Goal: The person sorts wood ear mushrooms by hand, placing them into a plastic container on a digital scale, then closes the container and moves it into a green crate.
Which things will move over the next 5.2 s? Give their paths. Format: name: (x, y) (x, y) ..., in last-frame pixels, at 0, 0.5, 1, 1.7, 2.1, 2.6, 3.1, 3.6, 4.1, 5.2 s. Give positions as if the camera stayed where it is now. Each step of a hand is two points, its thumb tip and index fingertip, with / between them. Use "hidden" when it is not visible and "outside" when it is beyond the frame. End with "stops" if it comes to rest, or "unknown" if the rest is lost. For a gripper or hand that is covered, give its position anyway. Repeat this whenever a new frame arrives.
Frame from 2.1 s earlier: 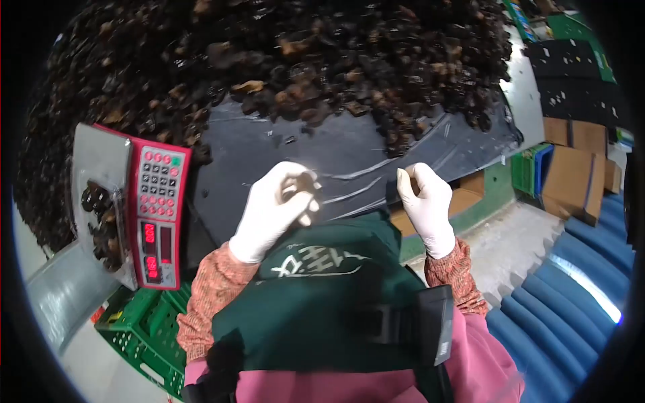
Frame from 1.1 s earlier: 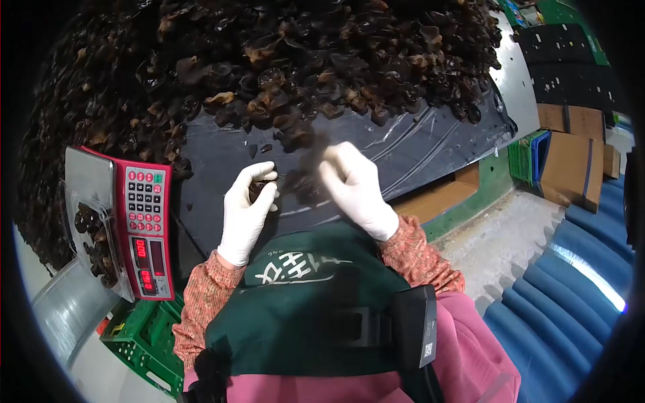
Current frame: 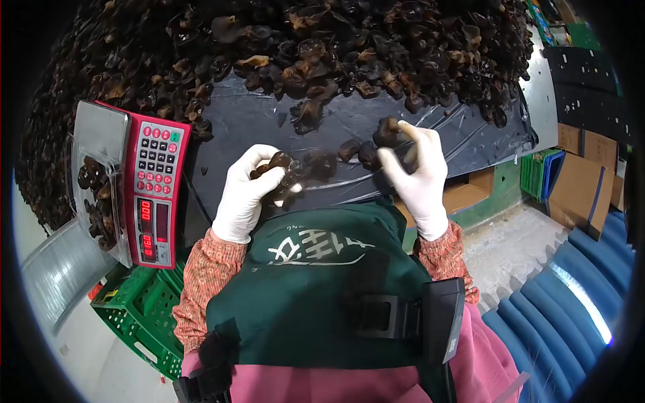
handful of wood ear mushrooms: (280, 173) (278, 174) (275, 175) (191, 198) (97, 219) (104, 227) (104, 227) hidden hidden hidden
handful of wood ear mushrooms: (387, 136) (352, 151) (319, 121) (276, 108) (95, 177) (98, 196) (98, 196) hidden hidden hidden
left hand: (281, 167)/(285, 159) (322, 175)/(319, 149) (290, 180)/(284, 173) (177, 214)/(170, 185) (91, 228)/(75, 217) (90, 275)/(85, 262) (113, 272)/(102, 262) (110, 246)/(103, 247) (125, 269)/(121, 264) (117, 263)/(128, 256)
right hand: (385, 150)/(401, 124) (361, 159)/(353, 139) (320, 126)/(313, 111) (252, 122)/(243, 111) (84, 201)/(76, 189) (179, 165)/(169, 153) (213, 175)/(190, 164) (100, 208)/(87, 209) (137, 171)/(134, 169) (104, 174)/(105, 158)

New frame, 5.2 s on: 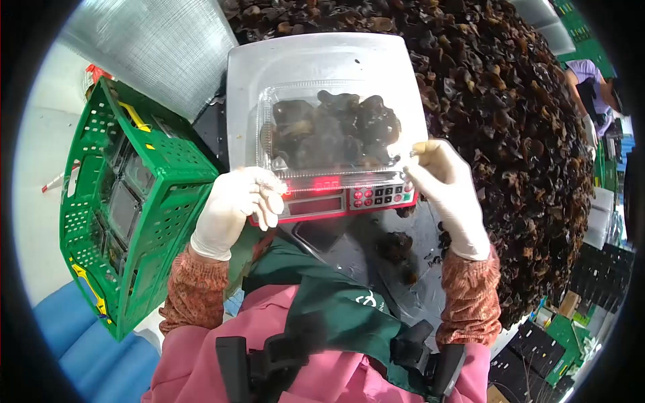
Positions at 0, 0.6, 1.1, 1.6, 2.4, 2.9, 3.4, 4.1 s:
clear plastic clamshell container: (331, 133) (320, 128) (111, 171) (128, 164) hidden hidden hidden hidden
clear plastic clamshell container: hidden hidden hidden hidden hidden (354, 88) (373, 118) (355, 132)
small clump of wood ear mushrooms: (395, 249) (395, 249) (395, 249) (395, 249) (395, 249) (379, 214) (340, 141) (356, 164)
left hand: (263, 176)/(278, 190) (264, 195)/(268, 198) (101, 223)/(106, 220) (106, 173)/(101, 175) (118, 92)/(113, 90) (315, 165)/(317, 144) (326, 202)/(329, 193) (407, 253)/(417, 251)
right hand: (406, 165)/(409, 150) (406, 172)/(412, 178) (370, 194)/(356, 175) (443, 224)/(433, 212) (465, 284)/(460, 272) (388, 256)/(398, 240) (347, 166)/(367, 141) (351, 256)/(379, 226)

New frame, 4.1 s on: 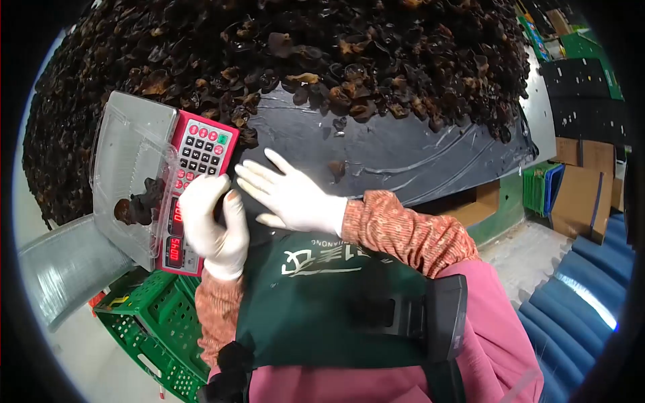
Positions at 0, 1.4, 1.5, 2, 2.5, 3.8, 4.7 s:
left hand: (234, 188)/(226, 181) (320, 164)/(279, 125) (326, 183)/(280, 122) (328, 181)/(282, 124) (328, 180)/(268, 120) (266, 209)/(250, 197) (269, 213)/(253, 198)
right hand: (262, 219)/(242, 179) (340, 204)/(324, 184) (395, 142)/(391, 117) (375, 123)/(375, 91) (417, 155)/(424, 125) (391, 158)/(383, 135) (349, 171)/(350, 162)

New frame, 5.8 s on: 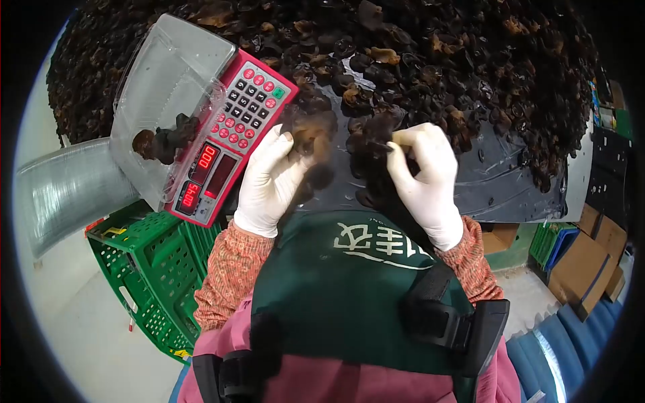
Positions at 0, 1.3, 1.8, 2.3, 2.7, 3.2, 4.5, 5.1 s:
handful of wood ear mushrooms: (305, 139) (159, 134) (159, 134) (159, 134) (159, 134) (159, 134) hidden hidden
handful of wood ear mushrooms: hidden (401, 174) (401, 174) (428, 171) (425, 170) (394, 194) (163, 131) (163, 131)
left hand: (304, 160)/(302, 137) (333, 202)/(339, 181) (350, 162)/(351, 149) (357, 163)/(360, 148) (342, 164)/(345, 142) (365, 189)/(365, 165) (128, 168)/(108, 158) (323, 151)/(324, 136)
right hand: (390, 149)/(393, 143) (419, 195)/(426, 174) (474, 185)/(480, 176) (435, 191)/(443, 182) (433, 185)/(438, 156) (403, 207)/(406, 178) (356, 35)/(347, 14) (413, 145)/(411, 120)

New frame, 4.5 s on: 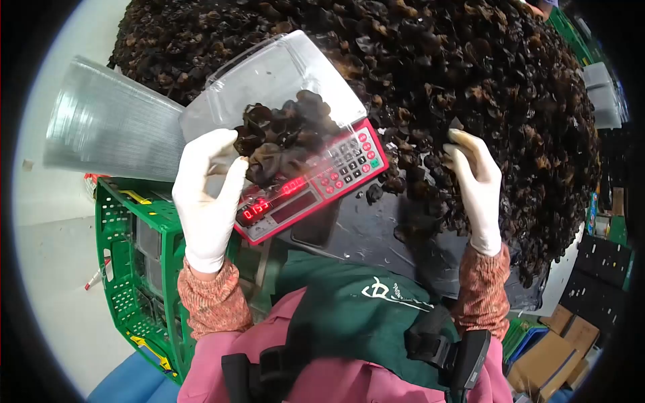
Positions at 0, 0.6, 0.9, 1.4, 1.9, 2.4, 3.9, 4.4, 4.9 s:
brown wood ear mushroom piece: hidden (418, 231) (416, 228) (413, 224) (419, 227) (402, 229) hidden hidden hidden
dark wood ear mushroom piece: hidden hidden hidden hidden hidden hidden (469, 286) (452, 291) hidden
left hand: (248, 162)/(233, 139) (394, 221)/(399, 210) (398, 225)/(404, 213) (409, 227)/(411, 215) (412, 230)/(421, 221) (399, 235)/(407, 221) (432, 239)/(442, 231) (436, 238)/(444, 231) (478, 275)/(486, 268)
right hand: (455, 153)/(454, 135) (449, 234)/(456, 217) (462, 248)/(468, 236) (429, 260)/(432, 248) (448, 215)/(466, 193) (463, 268)/(472, 254) (482, 268)/(465, 248) (449, 288)/(455, 282) (499, 316)/(504, 308)

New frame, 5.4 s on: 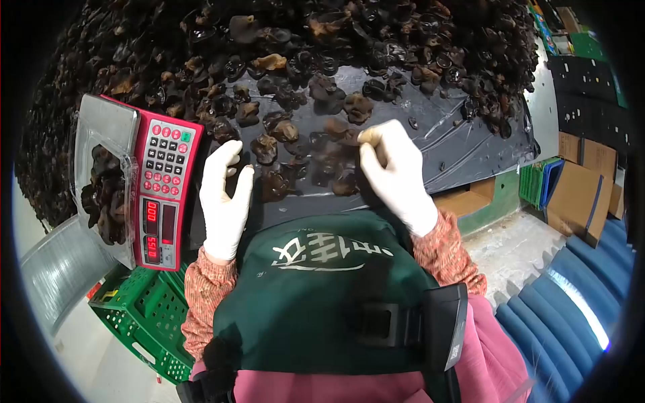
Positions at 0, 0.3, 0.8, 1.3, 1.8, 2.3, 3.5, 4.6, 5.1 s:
handful of wood ear mushrooms: (312, 169) (312, 169) (312, 169) (312, 169) (312, 169) (312, 169) (298, 177) (300, 180) (297, 158)
left hand: (252, 168)/(240, 146) (255, 166)/(245, 143) (259, 166)/(255, 144) (282, 157)/(285, 140) (267, 162)/(266, 145) (248, 174)/(242, 151) (280, 157)/(276, 131) (268, 190)/(262, 166) (287, 160)/(281, 133)
right hand: (364, 147)/(364, 140) (352, 176)/(346, 169) (326, 99)/(333, 74) (296, 146)/(302, 140) (336, 102)/(335, 97) (423, 169)/(420, 151) (311, 150)/(312, 136) (338, 208)/(323, 142) (307, 177)/(301, 136)

